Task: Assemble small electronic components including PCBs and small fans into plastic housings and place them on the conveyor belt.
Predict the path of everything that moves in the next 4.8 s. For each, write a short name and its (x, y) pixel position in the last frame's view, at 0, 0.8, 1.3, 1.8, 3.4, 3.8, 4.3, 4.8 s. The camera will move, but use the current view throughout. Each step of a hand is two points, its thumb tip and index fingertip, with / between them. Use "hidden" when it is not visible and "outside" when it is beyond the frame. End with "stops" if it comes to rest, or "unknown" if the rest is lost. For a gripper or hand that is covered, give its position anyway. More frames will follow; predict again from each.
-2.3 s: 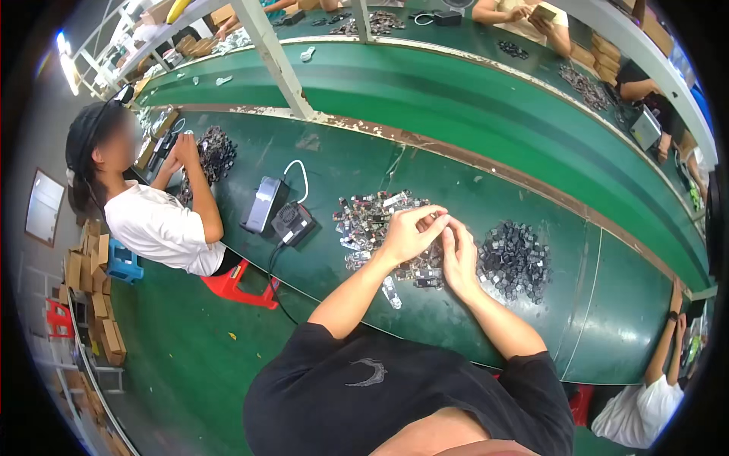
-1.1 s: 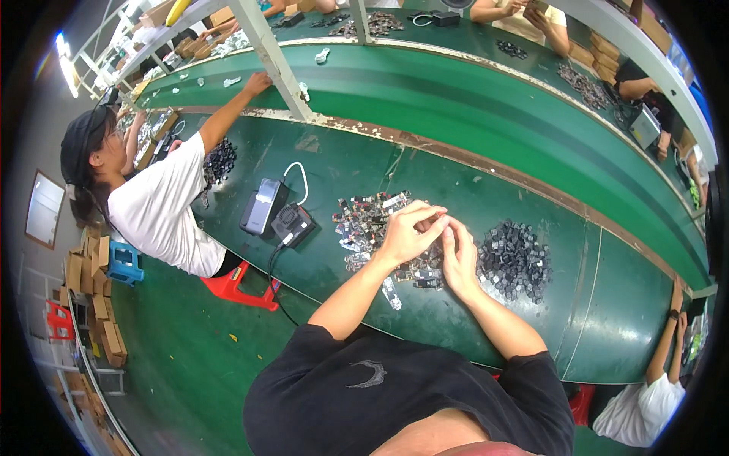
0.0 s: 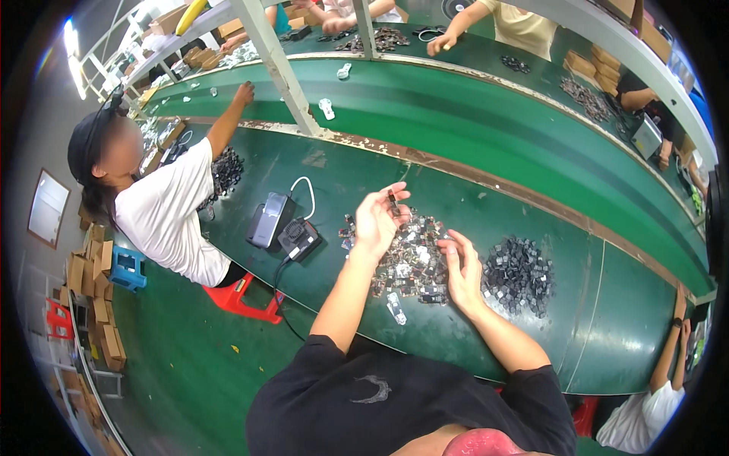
white plastic fan housing: (327, 109) (342, 108) (467, 167) (571, 222) (556, 212) (557, 216) (560, 223) (568, 221)
small circuit board: (394, 203) hidden hidden hidden (477, 242) stops
left hand: (386, 187)/(402, 182) (351, 121)/(335, 127) (423, 187)/(423, 176) (451, 237)/(456, 214) (471, 252)/(476, 232) stops
right hand: (450, 247)/(452, 232) (445, 256)/(447, 240) (466, 239)/(475, 217) (493, 237)/(490, 231) (483, 251)/(492, 240) (484, 253)/(493, 244) (484, 256)/(493, 251) (488, 251)/(496, 247)

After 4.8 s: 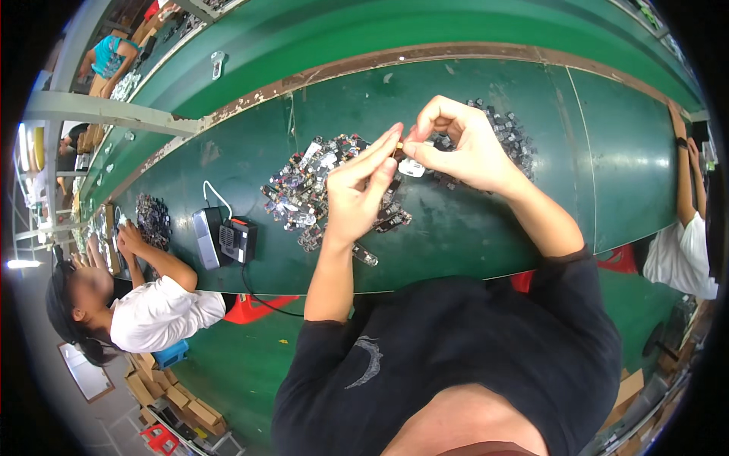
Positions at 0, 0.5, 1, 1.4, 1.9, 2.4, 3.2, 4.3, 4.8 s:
white plastic fan housing: (412, 166) (375, 123) (386, 122) (390, 118) (406, 120) (397, 117) (403, 117) (385, 152) (395, 137)
small circuit board: (399, 147) (358, 134) (371, 135) (381, 133) (400, 141) (400, 140) (393, 133) (405, 177) (409, 156)
small black plastic piece: hidden hidden hidden (431, 154) (405, 130) (396, 131) hidden hidden hidden
left hand: (397, 163)/(396, 134) (353, 137)/(355, 117) (366, 138)/(368, 118) (375, 139)/(373, 117) (397, 149)/(389, 122) (398, 151)/(390, 124) (385, 142)/(388, 123) (380, 141)/(374, 121) (402, 157)/(376, 108)
right hand: (411, 150)/(420, 140) (446, 127)/(443, 120) (440, 156)/(437, 149) (441, 159)/(441, 152) (416, 135)/(410, 125) (409, 137)/(408, 124) (405, 152)/(403, 135) (407, 171)/(400, 171) (413, 146)/(406, 144)

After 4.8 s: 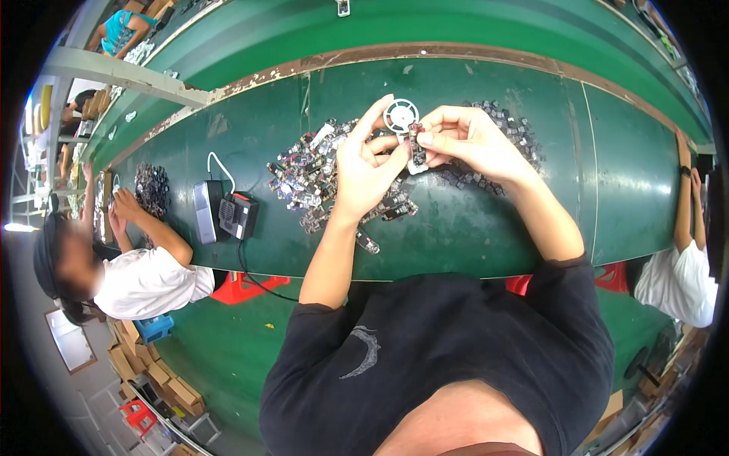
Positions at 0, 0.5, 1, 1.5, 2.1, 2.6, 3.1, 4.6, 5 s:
white plastic fan housing: (406, 129) (396, 129) (407, 122) (405, 127) (409, 123) (383, 125) (370, 126) outside outside
small circuit board: (417, 148) (407, 148) (413, 145) (414, 149) (410, 142) (406, 137) (402, 133) hidden hidden
left hand: (410, 149)/(389, 98) (397, 136)/(375, 100) (406, 152)/(390, 105) (408, 148)/(389, 106) (414, 150)/(386, 108) (405, 140)/(380, 99) (398, 134)/(376, 95) (386, 143)/(372, 113) (382, 142)/(374, 131)
right hand: (423, 139)/(415, 136) (414, 148)/(412, 142) (421, 146)/(418, 137) (419, 143)/(417, 125) (412, 143)/(407, 118) (415, 147)/(407, 118) (408, 141)/(402, 114) (466, 97)/(465, 78) (457, 117)/(455, 105)

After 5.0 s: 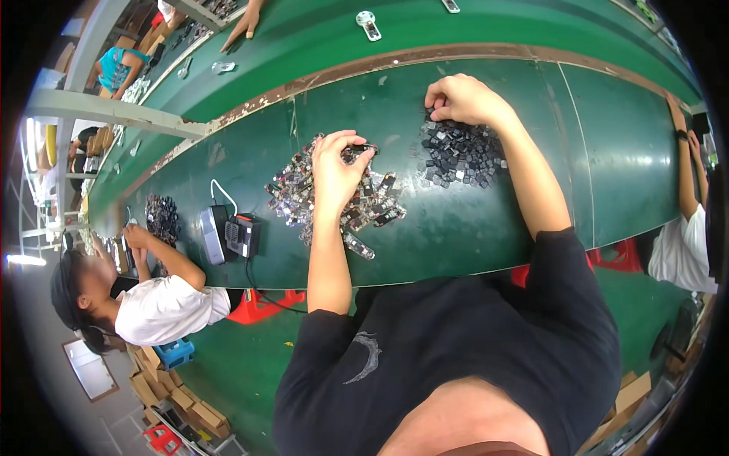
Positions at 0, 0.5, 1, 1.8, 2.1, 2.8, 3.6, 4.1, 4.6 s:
left hand: (369, 153)/(360, 143) (364, 146)/(357, 142) (363, 147)/(358, 139) (365, 149)/(360, 140) (367, 148)/(363, 138) (368, 147)/(364, 138) (368, 147)/(366, 140) (366, 143)/(362, 132) (325, 104)/(318, 92)
right hand: (438, 119)/(435, 108) (411, 123)/(412, 106) (407, 131)/(402, 124) (408, 124)/(404, 119) (404, 118)/(400, 112) (405, 111)/(399, 101) (405, 116)/(400, 107) stops

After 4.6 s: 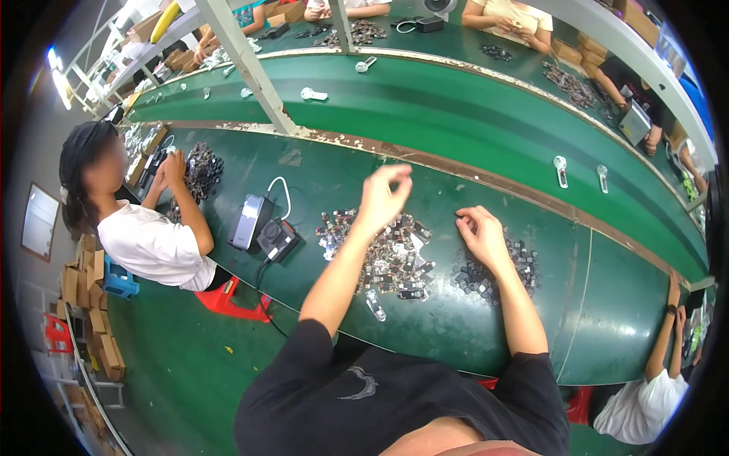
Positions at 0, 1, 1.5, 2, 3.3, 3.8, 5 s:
white plastic fan housing: (313, 95) (367, 107) (440, 210) (468, 239) (465, 240) (463, 247) (462, 251)
left hand: (409, 181)/(408, 168) (358, 115)/(353, 105) (416, 199)/(419, 192) (424, 222)/(431, 223) (432, 231)/(437, 212) (434, 231)/(434, 217) (434, 232)/(435, 221)
right hand: (461, 223)/(461, 215) (457, 227)/(457, 220) (468, 210)/(472, 201) (460, 216)/(458, 209) (454, 231)/(451, 218) (449, 235)/(449, 227) (451, 240)/(453, 224)

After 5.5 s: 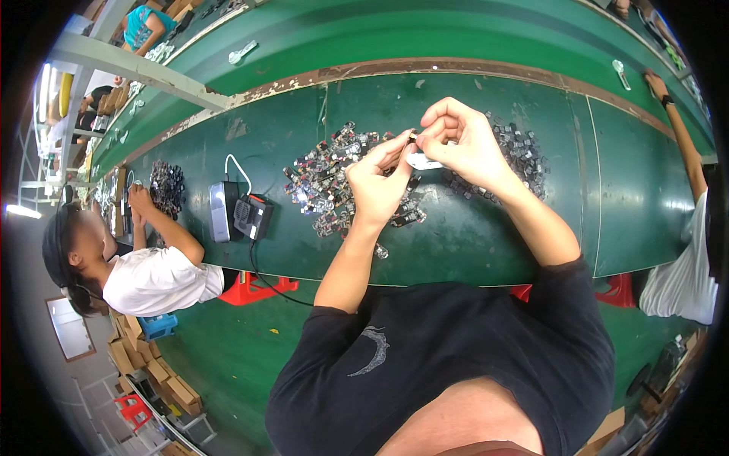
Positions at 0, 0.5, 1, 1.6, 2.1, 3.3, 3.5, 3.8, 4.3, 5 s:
white plastic fan housing: (424, 161) (428, 162) (403, 119) (411, 113) (412, 112) (410, 116) (406, 117) (416, 110) (397, 116) (400, 141)
small circuit board: (412, 138) (415, 140) (387, 132) (405, 132) (409, 133) (406, 137) (404, 138) (420, 124) (425, 113) (412, 158)
small black plastic piece: hidden hidden hidden (433, 123) (408, 128) (404, 132) (401, 131) hidden hidden hidden
left hand: (412, 150)/(407, 130) (410, 153)/(412, 132) (388, 139)/(392, 123) (408, 144)/(402, 116) (412, 145)/(405, 117) (406, 143)/(401, 122) (401, 141)/(401, 123) (397, 140)/(410, 118) (372, 132)/(388, 116) (403, 149)/(385, 107)
right hand: (423, 143)/(426, 128) (424, 145)/(430, 136) (476, 99)/(477, 94) (442, 118)/(435, 115) (420, 133)/(417, 124) (416, 137)/(416, 127) (414, 138)/(414, 128) (427, 132)/(428, 119) (434, 121)/(433, 112) (416, 146)/(409, 143)

